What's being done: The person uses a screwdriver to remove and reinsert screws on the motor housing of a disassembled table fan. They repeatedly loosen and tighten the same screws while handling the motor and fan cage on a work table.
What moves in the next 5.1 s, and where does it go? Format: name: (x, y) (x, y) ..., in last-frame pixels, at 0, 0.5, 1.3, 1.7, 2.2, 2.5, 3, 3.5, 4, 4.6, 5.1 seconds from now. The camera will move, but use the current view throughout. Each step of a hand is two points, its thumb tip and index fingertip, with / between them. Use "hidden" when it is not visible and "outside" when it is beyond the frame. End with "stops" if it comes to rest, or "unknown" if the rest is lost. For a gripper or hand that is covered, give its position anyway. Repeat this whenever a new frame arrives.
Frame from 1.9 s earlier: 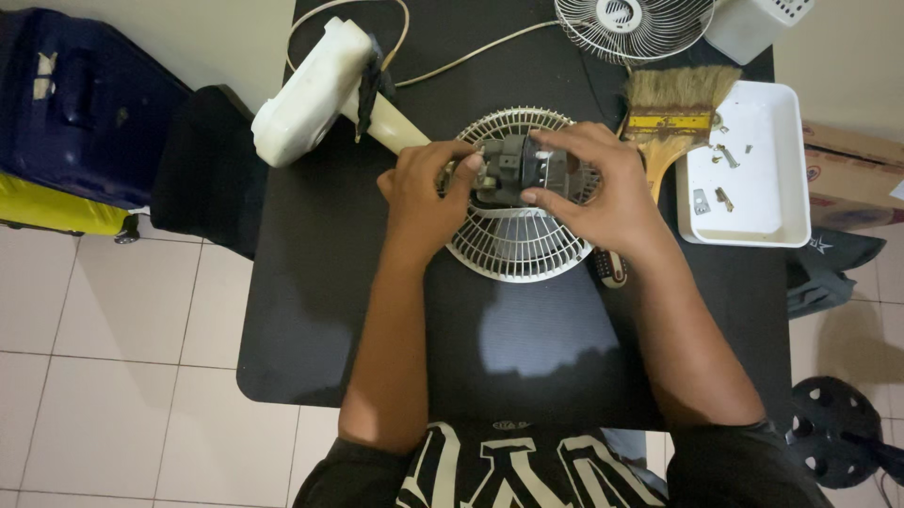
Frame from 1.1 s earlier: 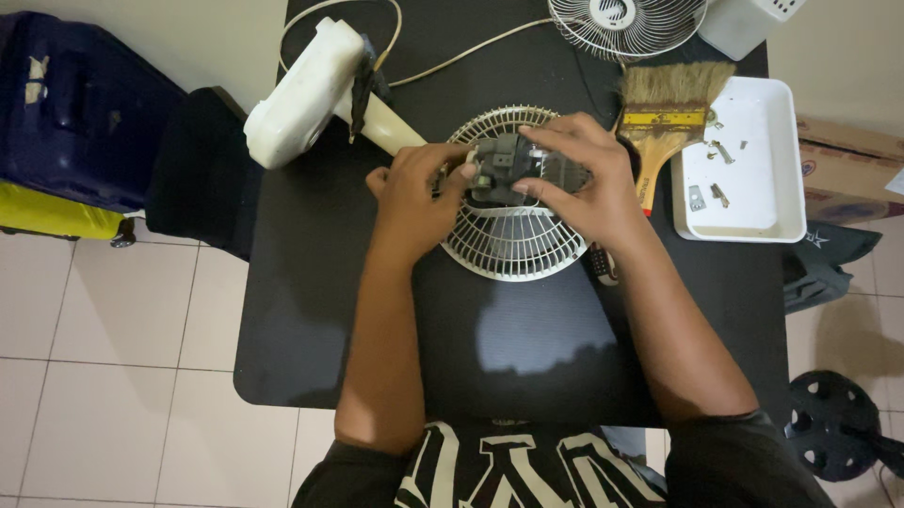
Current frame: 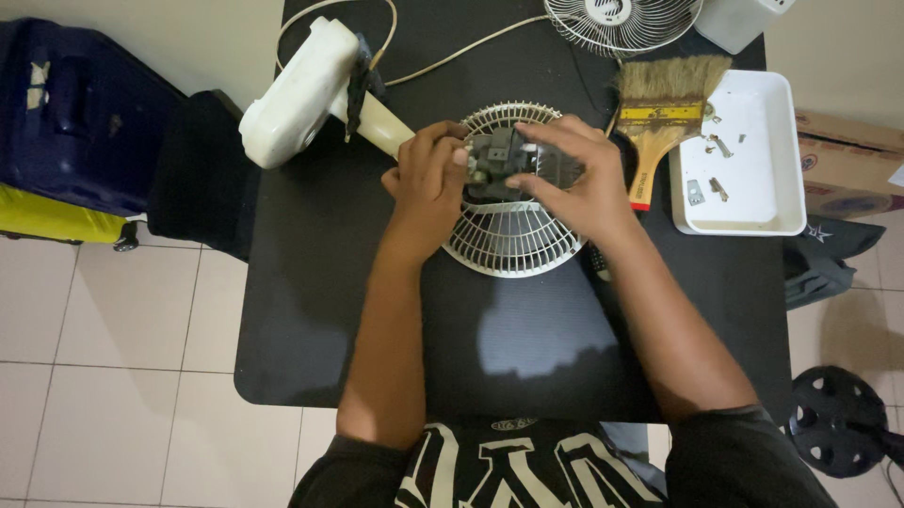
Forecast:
left hand: (462, 152)/(470, 154) (470, 166)/(465, 159) (455, 150)/(465, 149) (460, 160)/(460, 148) (473, 161)/(467, 153) (466, 154)/(464, 145) (464, 159)/(459, 142) (473, 168)/(464, 150) (470, 166)/(461, 145) (446, 177)/(447, 150) (427, 169)/(422, 156)

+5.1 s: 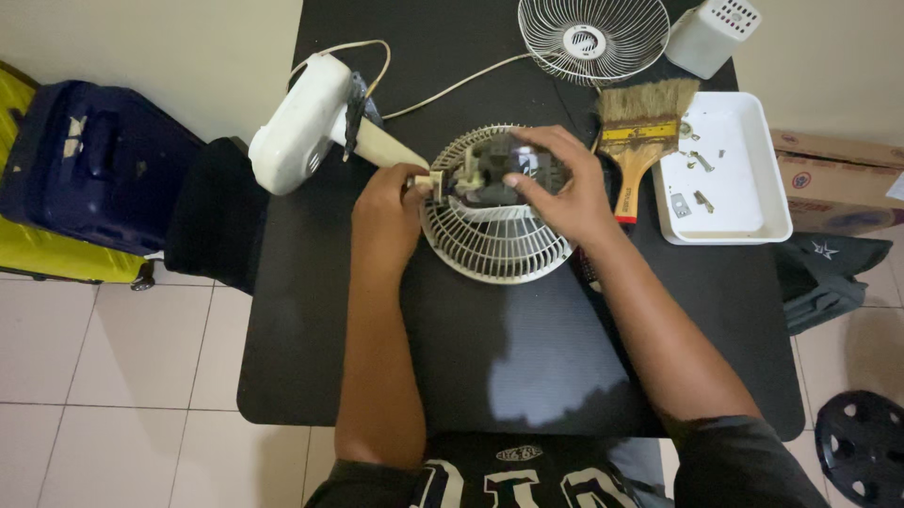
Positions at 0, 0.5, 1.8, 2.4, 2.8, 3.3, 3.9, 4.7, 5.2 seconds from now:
left hand: (423, 186)/(419, 174) (456, 189)/(452, 168) (473, 190)/(461, 143) (478, 184)/(464, 144) (480, 182)/(466, 144) (478, 185)/(463, 145) (484, 194)/(462, 142) (483, 184)/(463, 144) (466, 172)/(459, 146)
right hand: (508, 183)/(516, 137) (512, 181)/(518, 134) (512, 178)/(520, 131) (511, 181)/(517, 132) (511, 181)/(517, 134) (528, 162)/(528, 136) stops

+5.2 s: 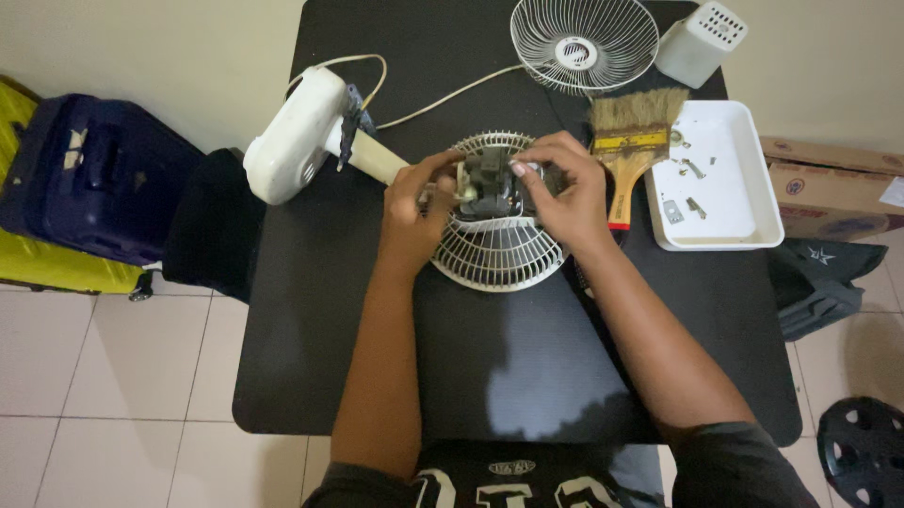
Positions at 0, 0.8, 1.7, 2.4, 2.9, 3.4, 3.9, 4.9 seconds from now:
left hand: (461, 182)/(454, 156) (428, 166)/(456, 160) (446, 177)/(459, 160) (448, 177)/(456, 162) (449, 180)/(457, 163) (478, 199)/(463, 161) (470, 197)/(461, 162) (494, 203)/(486, 154)

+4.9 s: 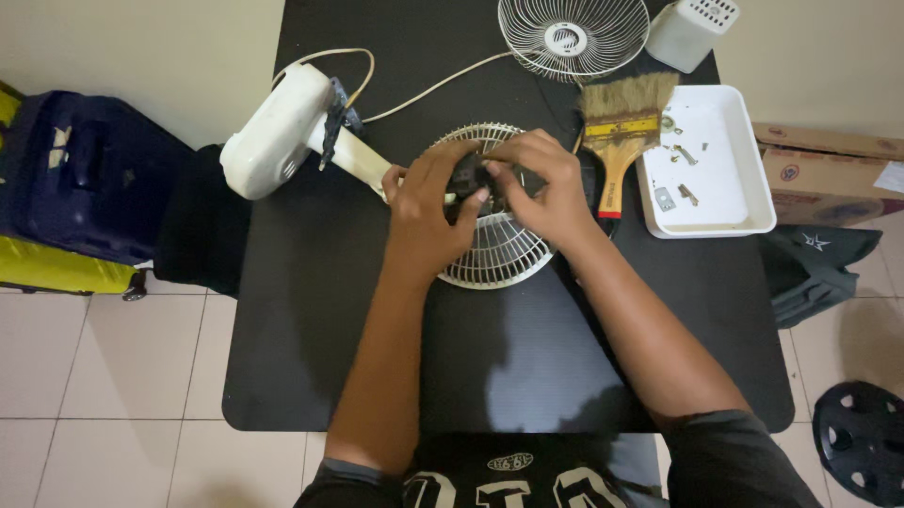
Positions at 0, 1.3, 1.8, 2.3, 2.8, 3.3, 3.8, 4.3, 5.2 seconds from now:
right hand: (497, 168)/(492, 154) (617, 168)/(623, 168) (685, 174)/(693, 166) (659, 196)/(655, 181) (662, 191)/(664, 180) (590, 189)/(593, 180) (498, 186)/(495, 173) (487, 193)/(488, 179) (483, 189)/(485, 178)

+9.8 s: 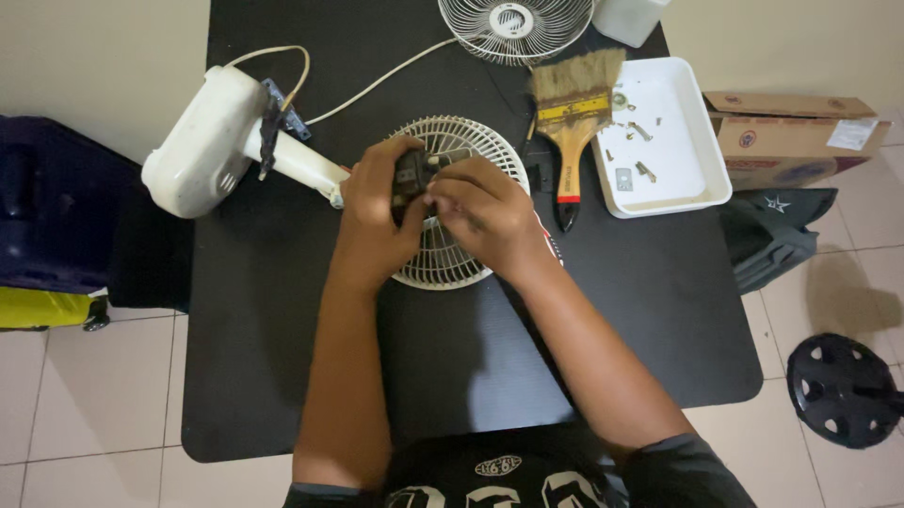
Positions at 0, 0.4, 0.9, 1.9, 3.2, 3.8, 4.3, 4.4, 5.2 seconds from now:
screwdriver with red, white and black handle: (549, 241) (549, 241) (549, 241) (549, 241) (549, 241) (529, 234) (552, 188) (572, 172) (538, 191)
small metal screw: (658, 121) (658, 121) (650, 117) (636, 109) (454, 195) hidden hidden hidden hidden
left hand: (426, 197)/(412, 142) (429, 196)/(415, 143) (425, 195)/(411, 144) (425, 197)/(410, 147) (448, 199)/(442, 192) (455, 200)/(448, 192) (452, 196)/(449, 189) (446, 187)/(446, 180) (421, 178)/(423, 171)
right hand: (439, 198)/(436, 184) (441, 196)/(437, 180) (589, 134)/(593, 123) (636, 122)/(643, 114) (476, 195)/(477, 183) (528, 242)/(541, 213) (560, 211)/(569, 196) (574, 194)/(581, 183) (541, 205)/(548, 178)

